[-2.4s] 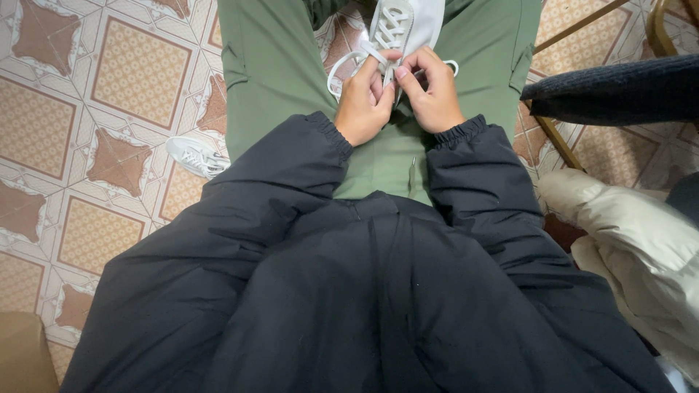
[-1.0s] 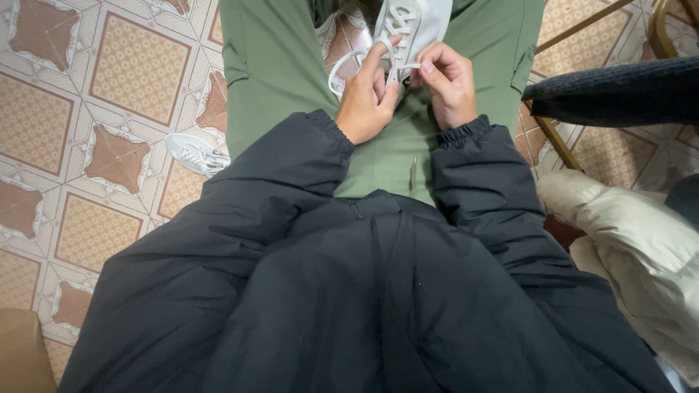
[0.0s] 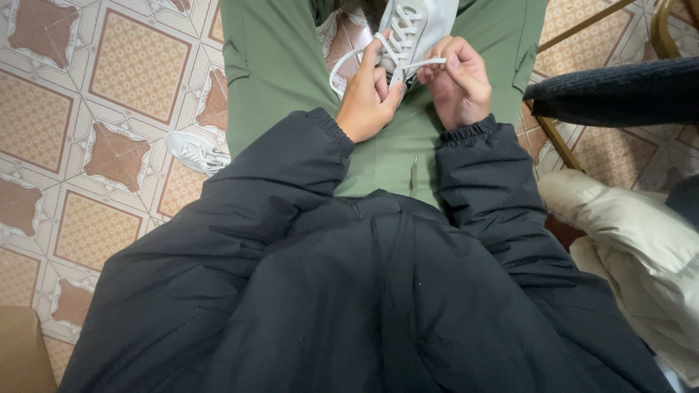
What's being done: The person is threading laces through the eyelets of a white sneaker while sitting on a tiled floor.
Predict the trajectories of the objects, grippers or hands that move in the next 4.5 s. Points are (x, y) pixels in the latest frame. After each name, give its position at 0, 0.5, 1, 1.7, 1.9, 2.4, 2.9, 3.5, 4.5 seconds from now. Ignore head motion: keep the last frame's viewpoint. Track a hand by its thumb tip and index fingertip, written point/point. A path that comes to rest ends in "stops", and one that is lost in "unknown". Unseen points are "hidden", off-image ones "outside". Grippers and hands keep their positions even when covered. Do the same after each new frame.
left hand: (396, 86)/(381, 30) (398, 88)/(382, 32) (399, 88)/(387, 33) (402, 92)/(411, 59) (401, 91)/(413, 58) (401, 90)/(409, 53) (400, 91)/(407, 46) (400, 92)/(406, 49) (396, 94)/(395, 48)
right hand: (451, 57)/(447, 64) (460, 56)/(457, 67) (464, 55)/(460, 67) (467, 54)/(462, 67) (466, 55)/(463, 66) (466, 52)/(462, 65) (464, 52)/(460, 64) (453, 60)/(451, 69) (485, 55)/(478, 69)

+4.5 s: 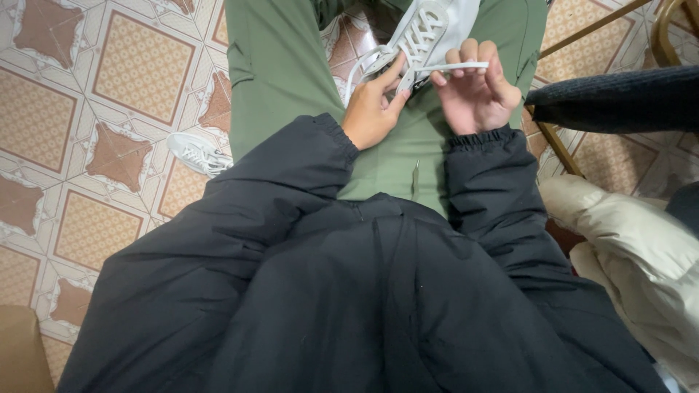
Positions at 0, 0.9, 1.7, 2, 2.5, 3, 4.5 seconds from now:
white sneaker: (423, 39) (423, 38) (418, 47) (413, 50) stops
left hand: (401, 97)/(401, 52) (404, 98)/(402, 100) (404, 116)/(397, 104) (400, 115)/(394, 104) (404, 114)/(394, 107) (401, 113)/(394, 109) (386, 102)/(369, 74)
right hand: (493, 62)/(485, 76) (497, 64)/(491, 77) (485, 68)/(475, 85) (479, 71)/(472, 89) (477, 72)/(470, 89) (474, 71)/(468, 88) (484, 65)/(474, 86)

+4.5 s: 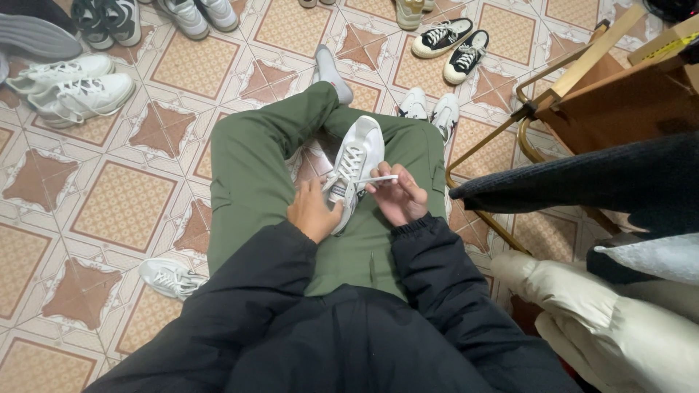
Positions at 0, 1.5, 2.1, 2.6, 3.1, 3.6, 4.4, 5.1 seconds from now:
white shoelace: (357, 180) (395, 188) (387, 193) (357, 180) (357, 176) (363, 178) (356, 174) (361, 170)
left hand: (339, 202)/(324, 182) (324, 186)/(321, 179) (329, 186)/(325, 179) (337, 187)/(332, 179) (340, 187)/(335, 179) (339, 187)/(336, 180) (339, 186)/(335, 179) (347, 188)/(340, 183)
right hand: (401, 169)/(398, 184) (502, 215)/(495, 225) (527, 234)/(510, 245) (359, 186)/(357, 190) (359, 184)/(358, 173) (382, 174)/(375, 174) (358, 180)/(353, 180) (352, 184)/(353, 184)

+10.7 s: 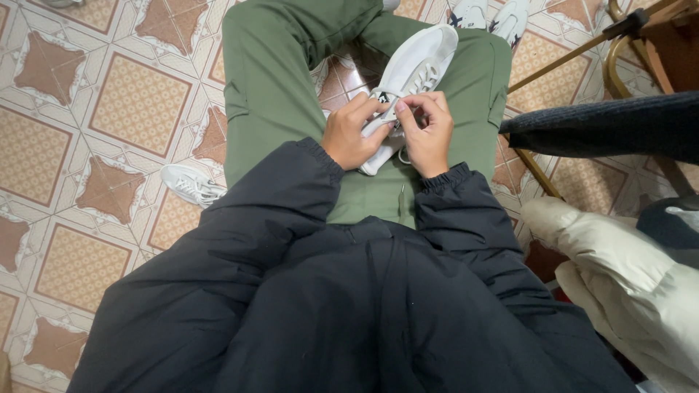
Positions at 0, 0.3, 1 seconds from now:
white shoelace: (413, 91) (412, 93) (416, 106)
right hand: (399, 102)/(400, 101) (404, 101)/(403, 102) (432, 98)/(431, 103)

